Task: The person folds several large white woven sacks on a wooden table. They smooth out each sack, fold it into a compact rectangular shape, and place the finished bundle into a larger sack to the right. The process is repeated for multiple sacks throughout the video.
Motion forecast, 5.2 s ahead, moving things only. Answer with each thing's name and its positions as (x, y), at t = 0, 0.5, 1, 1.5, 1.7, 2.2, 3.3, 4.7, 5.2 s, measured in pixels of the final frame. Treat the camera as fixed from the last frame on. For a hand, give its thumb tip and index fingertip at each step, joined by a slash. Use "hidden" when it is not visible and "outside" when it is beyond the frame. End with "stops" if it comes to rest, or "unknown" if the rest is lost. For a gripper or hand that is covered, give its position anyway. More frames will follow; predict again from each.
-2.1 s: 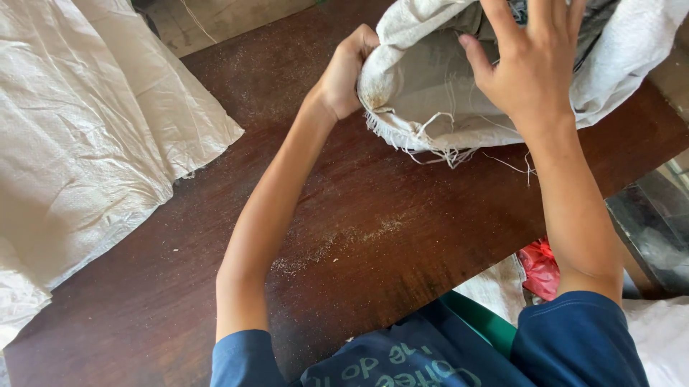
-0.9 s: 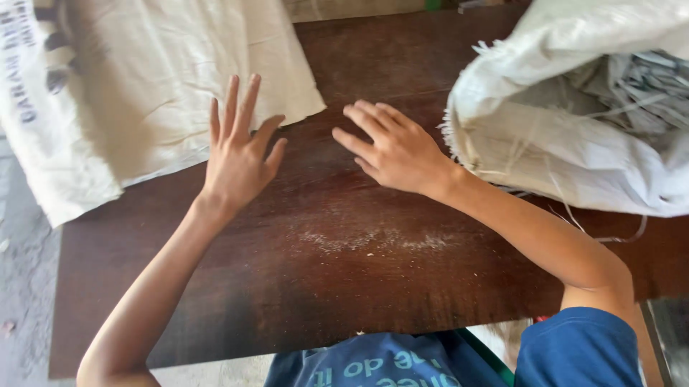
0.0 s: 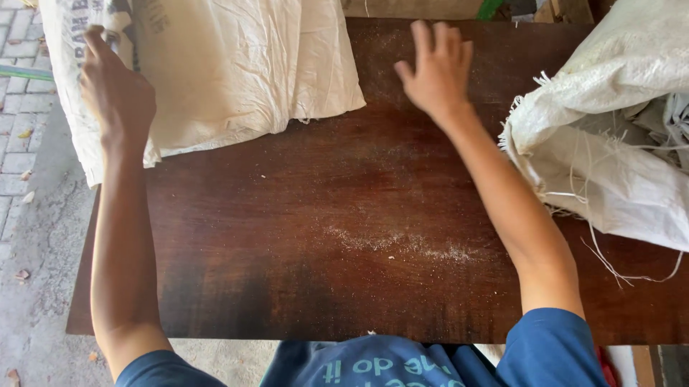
large white woven sack with frayed opening: (614, 124) (647, 125) outside stops
white printed salt sack: (86, 81) (56, 34) (20, 27) (141, 97) (247, 103) (388, 135) (424, 149) (427, 153) (433, 156)
left hand: (126, 81)/(99, 41) (53, 71)/(30, 8) (22, 68)/(4, 30) (257, 123)/(264, 83) (357, 155)/(350, 116) (281, 79)/(234, 40) (327, 142)/(337, 140) (328, 137)/(320, 115) (321, 134)/(271, 57)
right hand: (395, 69)/(413, 27) (555, 76)/(591, 43) (421, 81)/(443, 36) (282, 15)/(270, 10) (383, 65)/(377, 56) (487, 130)/(523, 92) (525, 132)/(535, 107) (545, 145)/(557, 101) (533, 180)/(545, 102)

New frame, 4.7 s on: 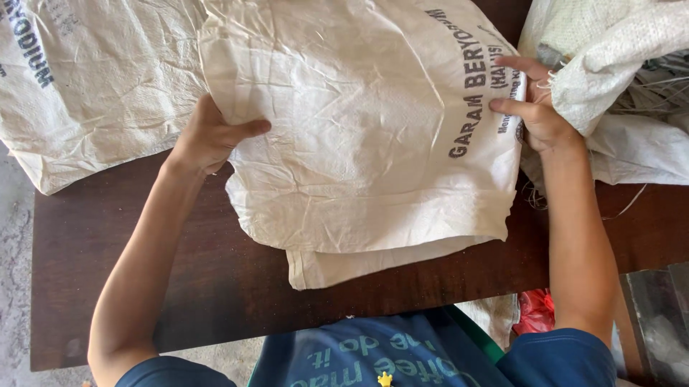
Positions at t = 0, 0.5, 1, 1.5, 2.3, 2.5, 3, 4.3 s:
white printed salt sack: (361, 129) (356, 132) (353, 131) (362, 134) (355, 137) (351, 128) (355, 129) (373, 77)
left hand: (270, 127)/(261, 105) (260, 124)/(189, 47) (257, 141)/(247, 67) (232, 120)/(213, 94) (242, 104)/(230, 81) (237, 98)/(214, 69) (327, 208)/(347, 159) (358, 204)/(363, 158)
right hand: (491, 106)/(496, 59) (481, 143)/(483, 62) (483, 125)/(501, 96) (540, 81)/(555, 69) (490, 109)/(495, 86) (482, 127)/(488, 74) (476, 126)/(469, 77) (392, 186)/(383, 158)

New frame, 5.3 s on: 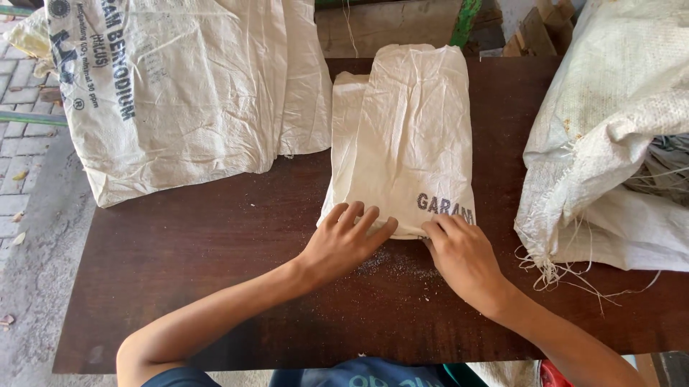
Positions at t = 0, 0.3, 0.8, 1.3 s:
left hand: (368, 234)/(391, 217) (377, 223)/(382, 211) (384, 245)/(398, 220) (364, 228)/(396, 215)
right hand: (429, 241)/(426, 225) (419, 232)/(424, 227) (419, 218)/(413, 216) (405, 257)/(419, 220)

